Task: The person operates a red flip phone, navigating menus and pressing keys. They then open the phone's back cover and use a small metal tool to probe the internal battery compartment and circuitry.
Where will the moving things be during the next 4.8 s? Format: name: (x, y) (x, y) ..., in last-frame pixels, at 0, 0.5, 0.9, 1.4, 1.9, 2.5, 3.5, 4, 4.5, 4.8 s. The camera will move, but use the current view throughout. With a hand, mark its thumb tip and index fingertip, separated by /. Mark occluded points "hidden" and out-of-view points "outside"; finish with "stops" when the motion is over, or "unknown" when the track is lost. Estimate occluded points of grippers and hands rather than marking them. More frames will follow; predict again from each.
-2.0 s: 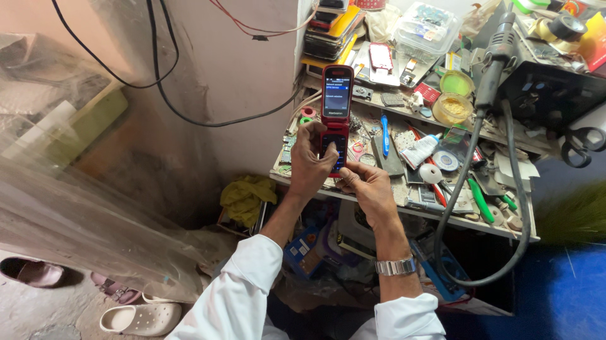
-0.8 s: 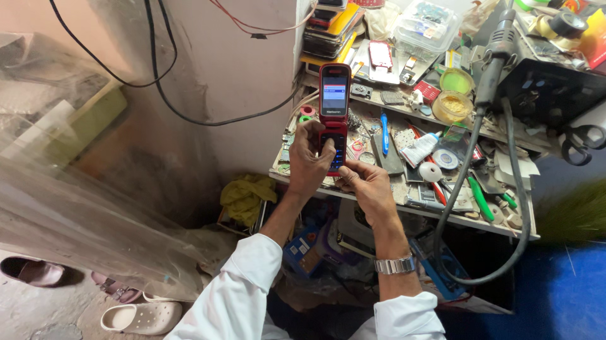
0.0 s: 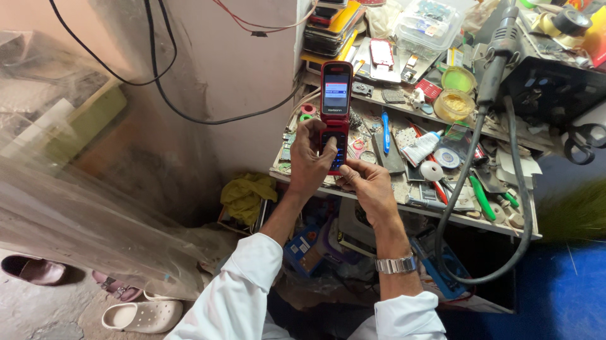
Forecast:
red flip phone: (334, 118) (334, 118) (329, 113) (309, 106) (357, 83) (377, 107) (351, 97) (349, 103) stops
left hand: (334, 139)/(323, 126) (332, 140)/(324, 126) (310, 131)/(299, 116) (237, 326)/(229, 300) (265, 298)/(238, 279) (271, 285)/(263, 290) (296, 300)/(287, 292) unknown
right hand: (342, 168)/(339, 162) (342, 168)/(339, 161) (337, 160)/(333, 155) (318, 153)/(314, 147) (354, 129)/(347, 125) (372, 147)/(366, 144) (350, 141)/(345, 133) (349, 148)/(344, 142) (351, 151)/(346, 144) (354, 152)/(348, 146)

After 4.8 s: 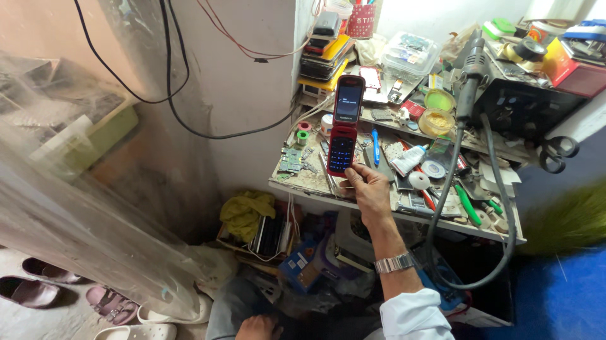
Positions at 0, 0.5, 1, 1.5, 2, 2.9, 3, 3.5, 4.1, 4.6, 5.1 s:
red flip phone: (345, 126) (344, 126) (344, 126) (342, 126) (342, 126) (333, 126) (333, 126) (333, 129) (328, 133) (323, 133) (318, 134)
left hand: (288, 329)/(283, 315) (286, 328)/(280, 317) (287, 327)/(280, 318) (286, 328)/(280, 317) (285, 325)/(280, 312) (323, 145)/(330, 136) (323, 144)/(334, 140) (320, 145)/(334, 147) (343, 162)/(320, 126) (338, 163)/(306, 125) (329, 164)/(299, 123)
right hand: (348, 170)/(343, 164) (346, 169)/(342, 163) (346, 170)/(343, 163) (346, 170)/(342, 163) (345, 169)/(342, 162) (336, 171)/(334, 164) (336, 171)/(333, 165) (338, 174)/(334, 167) (337, 179)/(332, 172) (360, 195)/(358, 187) (338, 221)/(338, 208)

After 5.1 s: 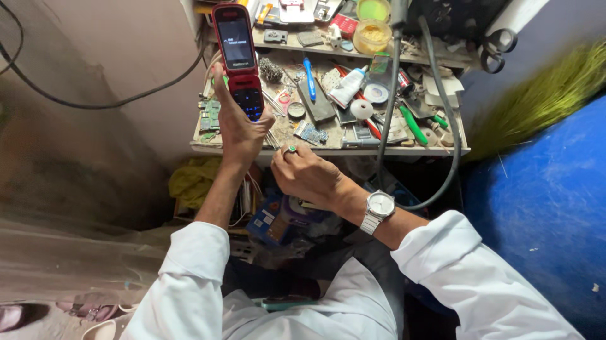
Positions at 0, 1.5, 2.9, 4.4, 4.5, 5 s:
red flip phone: (242, 74) (257, 73) stops
left hand: (265, 107)/(215, 64) (280, 101)/(228, 61) (285, 103)/(233, 63) (259, 93)/(251, 70) (259, 93)/(252, 70) (257, 95)/(253, 77)
right hand: (287, 167)/(284, 153) (280, 125)/(273, 120) stops

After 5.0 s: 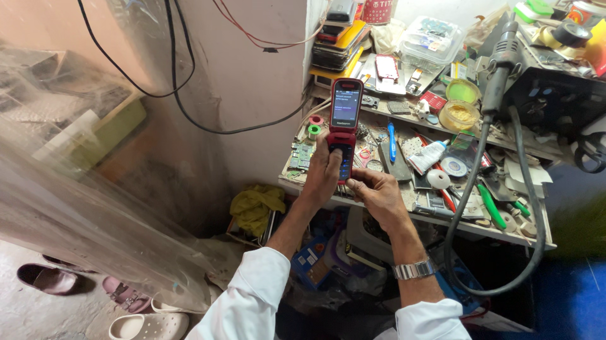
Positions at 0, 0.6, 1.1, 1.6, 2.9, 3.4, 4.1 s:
left hand: (337, 149)/(338, 132) (339, 150)/(336, 139) (338, 154)/(336, 138) (340, 151)/(335, 139) (352, 156)/(333, 136) stops

